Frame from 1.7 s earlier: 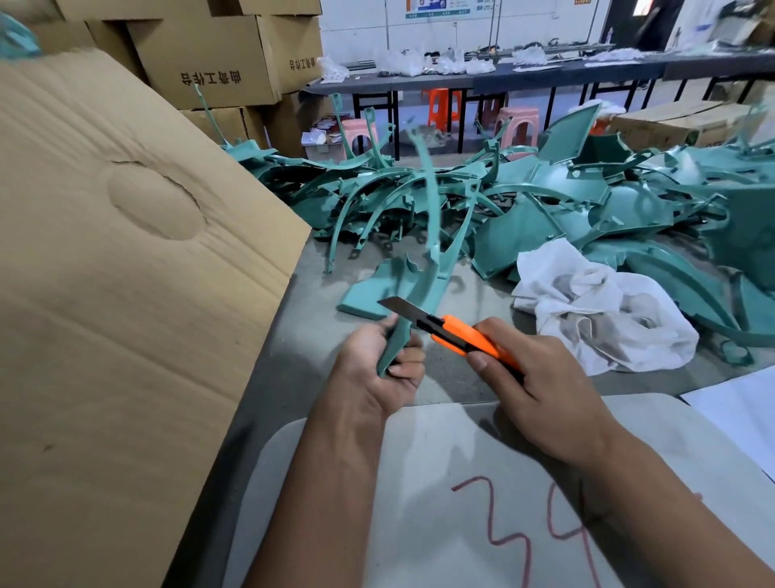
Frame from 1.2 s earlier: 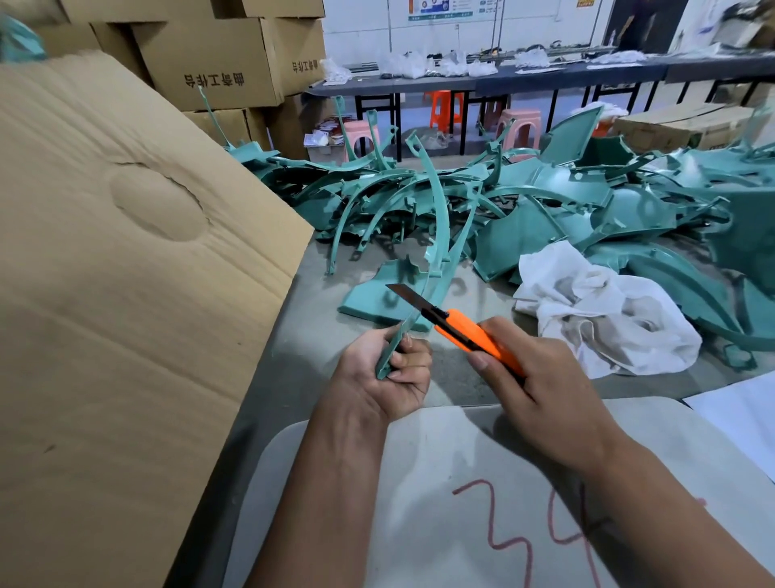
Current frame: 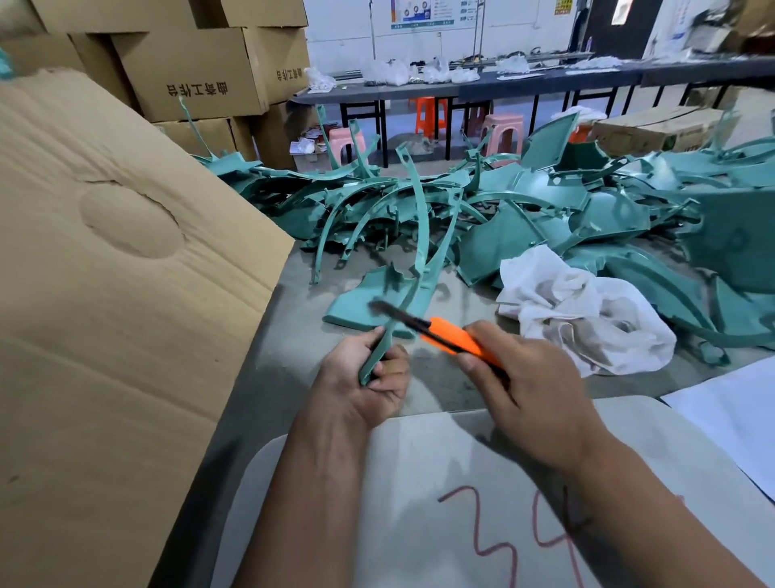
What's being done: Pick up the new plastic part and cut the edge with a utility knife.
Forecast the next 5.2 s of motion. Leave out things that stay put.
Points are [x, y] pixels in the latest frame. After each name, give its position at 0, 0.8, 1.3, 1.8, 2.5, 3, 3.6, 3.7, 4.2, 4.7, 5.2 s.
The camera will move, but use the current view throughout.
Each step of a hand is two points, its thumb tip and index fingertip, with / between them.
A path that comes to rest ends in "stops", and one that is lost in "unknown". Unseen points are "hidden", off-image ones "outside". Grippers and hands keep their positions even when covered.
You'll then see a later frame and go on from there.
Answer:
teal plastic part with long curved arm: [395, 325] [464, 298] [516, 320] [407, 340] [386, 330] [384, 330] [413, 313] [415, 306] [413, 305] [413, 308] [411, 301]
orange utility knife: [453, 337] [555, 300] [548, 314] [555, 306] [493, 350] [490, 355] [520, 305] [517, 305] [501, 317] [505, 315] [523, 308]
left hand: [390, 336]/[387, 345] [354, 286]/[407, 295] [427, 301]/[424, 285] [333, 306]/[326, 338] [305, 316]/[305, 344] [303, 316]/[303, 345] [433, 322]/[428, 303] [418, 303]/[408, 306] [403, 300]/[393, 314] [406, 301]/[396, 314] [401, 296]/[390, 311]
right hand: [463, 354]/[475, 359] [505, 320]/[529, 336] [532, 343]/[500, 345] [557, 299]/[545, 329] [498, 353]/[509, 368] [496, 358]/[504, 366] [525, 315]/[523, 338] [522, 312]/[521, 344] [507, 321]/[523, 360] [512, 321]/[526, 357] [529, 313]/[542, 344]

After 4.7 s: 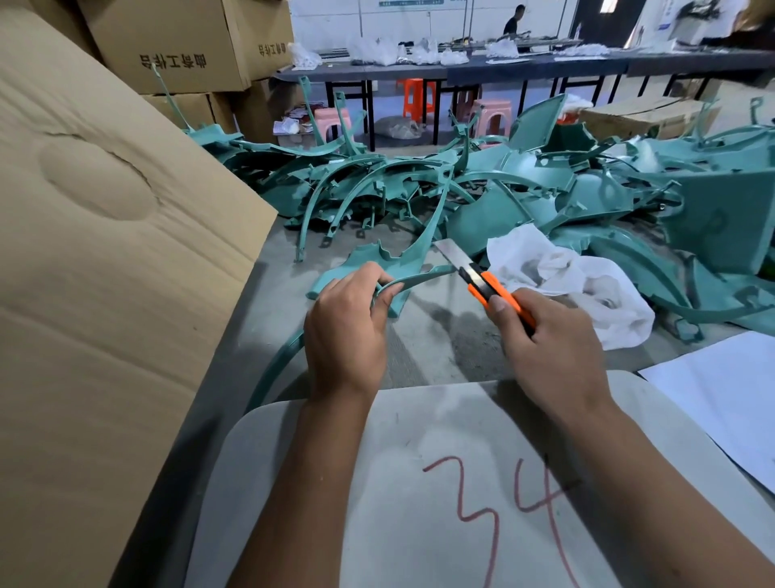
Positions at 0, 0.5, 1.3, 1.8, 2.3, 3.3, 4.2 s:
teal plastic part with long curved arm: [400, 282] [398, 276] [401, 293] [411, 284] [394, 280] [386, 269] [476, 263]
orange utility knife: [492, 291] [509, 284] [474, 290] [491, 278] [495, 287] [502, 298] [564, 286]
left hand: [393, 276]/[382, 289] [387, 270]/[377, 286] [383, 266]/[367, 275] [390, 270]/[380, 283] [354, 316]/[388, 281] [345, 306]/[370, 280] [416, 279]/[420, 276]
right hand: [498, 297]/[511, 332] [515, 288]/[527, 319] [475, 295]/[497, 318] [494, 289]/[512, 318] [499, 293]/[506, 328] [507, 299]/[515, 333] [509, 289]/[522, 285]

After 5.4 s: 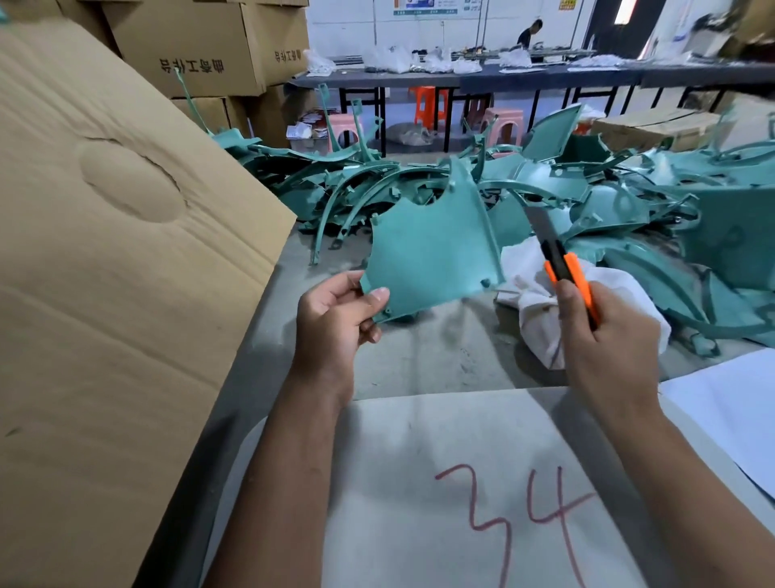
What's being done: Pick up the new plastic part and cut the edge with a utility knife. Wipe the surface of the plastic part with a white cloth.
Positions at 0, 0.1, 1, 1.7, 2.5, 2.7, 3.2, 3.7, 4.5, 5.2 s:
teal plastic part with long curved arm: [432, 252] [424, 274] [344, 271] [413, 281] [470, 278] [463, 292] [481, 336] [428, 290] [447, 303] [500, 309]
orange utility knife: [569, 276] [536, 288] [489, 348] [520, 409] stops
white cloth: [575, 303] [575, 303] [575, 303] [545, 285] [546, 295] [552, 296] [609, 285] [539, 296] [545, 283] [593, 298]
left hand: [380, 298]/[385, 283] [369, 297]/[377, 283] [270, 288]/[288, 284] [331, 271]/[361, 283] [471, 304]/[462, 290] [459, 316]/[452, 295] [450, 350]/[463, 326] [402, 280]/[404, 293] [418, 315]/[423, 315] [487, 330]/[475, 353]
right hand: [568, 281]/[578, 331] [532, 293]/[544, 334] [496, 325]/[525, 367] [541, 298]/[547, 280] [535, 290]/[537, 327] [540, 284]/[528, 311] [596, 275]/[584, 274] [518, 289]/[519, 299] [523, 344]/[525, 339] [552, 289]/[556, 281]

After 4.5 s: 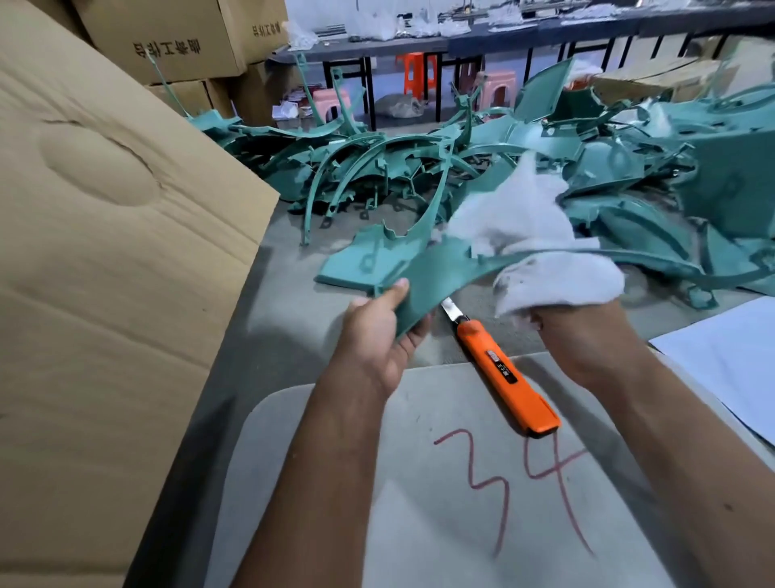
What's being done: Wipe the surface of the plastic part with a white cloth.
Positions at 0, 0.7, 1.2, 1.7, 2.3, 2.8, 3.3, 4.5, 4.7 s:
teal plastic part with long curved arm: [438, 273] [490, 274] [471, 271] [453, 258] [465, 262] [447, 257] [405, 248] [451, 233] [454, 220]
white cloth: [533, 242] [582, 256] [644, 261] [531, 250] [547, 246] [570, 262] [543, 259] [538, 249] [498, 286]
left hand: [410, 286]/[415, 287] [479, 296]/[467, 320] [452, 284]/[449, 279] [456, 277]/[435, 254] [423, 261]/[418, 265] [384, 248]/[394, 263] [345, 246]/[357, 257] [416, 266]/[417, 267] [410, 264]/[408, 262]
right hand: [517, 309]/[516, 302] [543, 250]/[547, 242] [621, 243]/[630, 255] [504, 283]/[480, 281] [521, 250]/[520, 279] [549, 245]/[530, 246] [515, 274]/[509, 276] [495, 284]/[489, 281] [508, 314]/[515, 314]

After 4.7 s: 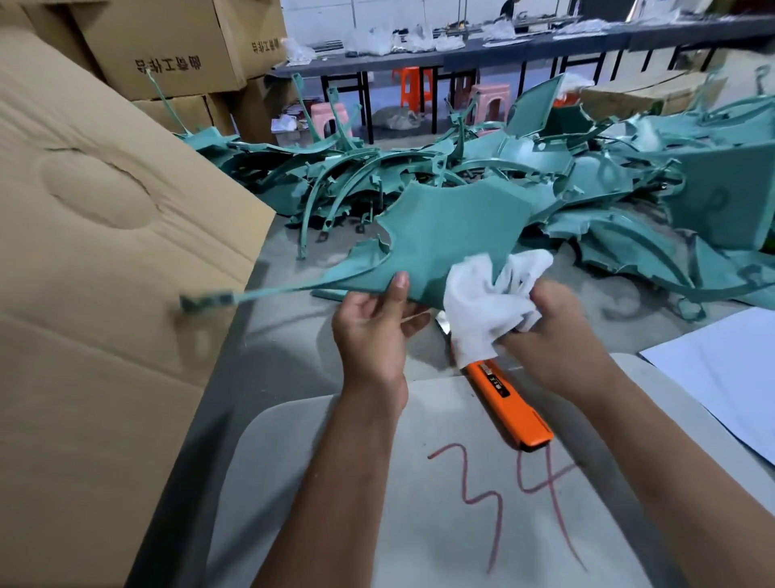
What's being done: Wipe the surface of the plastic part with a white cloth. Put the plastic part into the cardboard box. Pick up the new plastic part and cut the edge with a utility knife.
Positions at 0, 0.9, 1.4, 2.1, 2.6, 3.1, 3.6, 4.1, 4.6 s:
teal plastic part with long curved arm: [446, 236] [414, 244] outside hidden hidden hidden hidden hidden hidden
teal plastic part with long curved arm: [361, 257] [361, 257] [361, 257] [361, 257] [385, 271] [358, 241] [330, 262] [319, 266] [368, 259]
orange utility knife: [495, 384] [495, 384] [495, 384] [495, 384] [495, 384] [495, 384] [470, 308] [465, 304] [479, 307]
white cloth: [490, 301] [548, 289] [555, 287] [565, 284] stops
left hand: [404, 280]/[402, 278] [322, 187]/[334, 239] unknown
right hand: [501, 329]/[507, 329] [547, 226]/[563, 235] outside [193, 223]/[167, 241] [424, 288]/[433, 296] [426, 287]/[477, 312] [458, 305]/[479, 325] [454, 296]/[476, 319] [466, 296]/[494, 330]

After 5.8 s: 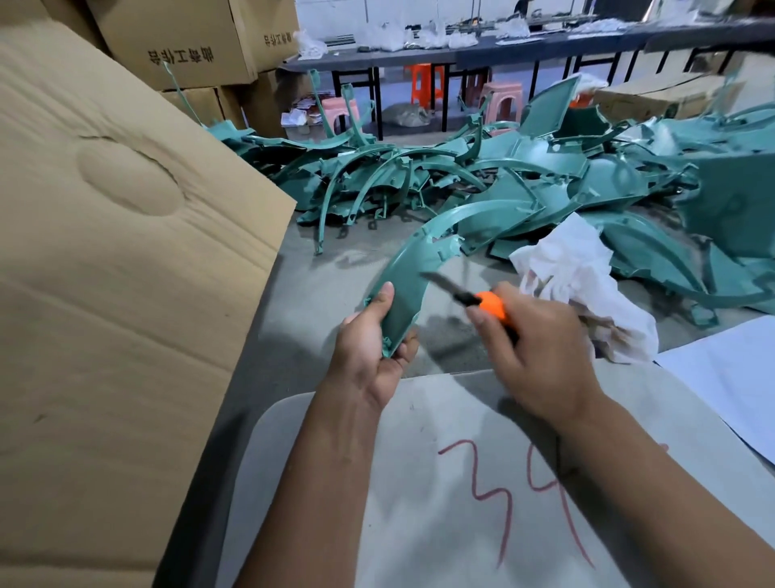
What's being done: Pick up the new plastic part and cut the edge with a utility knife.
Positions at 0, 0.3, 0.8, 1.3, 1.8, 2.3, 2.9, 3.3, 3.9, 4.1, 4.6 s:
teal plastic part with long curved arm: [403, 285] [416, 283] [410, 279] [375, 278] [382, 279] [405, 279] [418, 289] [422, 295] [445, 296] [442, 302] [427, 306]
orange utility knife: [490, 307] [520, 283] [533, 280] [484, 312] [458, 332] [511, 290] [509, 289] [544, 276] [524, 286] [516, 294] [501, 308]
left hand: [394, 291]/[404, 297] [401, 296]/[410, 297] [398, 291]/[404, 290] [362, 283]/[356, 288] [374, 289]/[375, 289] [393, 287]/[404, 287] [411, 295]/[416, 305] [420, 303]/[423, 312] [421, 300]/[444, 300] [422, 303]/[432, 320] [418, 323]/[427, 323]
right hand: [472, 303]/[496, 329] [509, 274]/[529, 315] [517, 276]/[533, 314] [464, 311]/[494, 338] [442, 330]/[471, 346] [493, 286]/[515, 323] [498, 283]/[511, 323] [536, 267]/[537, 310] [510, 280]/[517, 319] [501, 284]/[511, 322] [486, 300]/[502, 338]

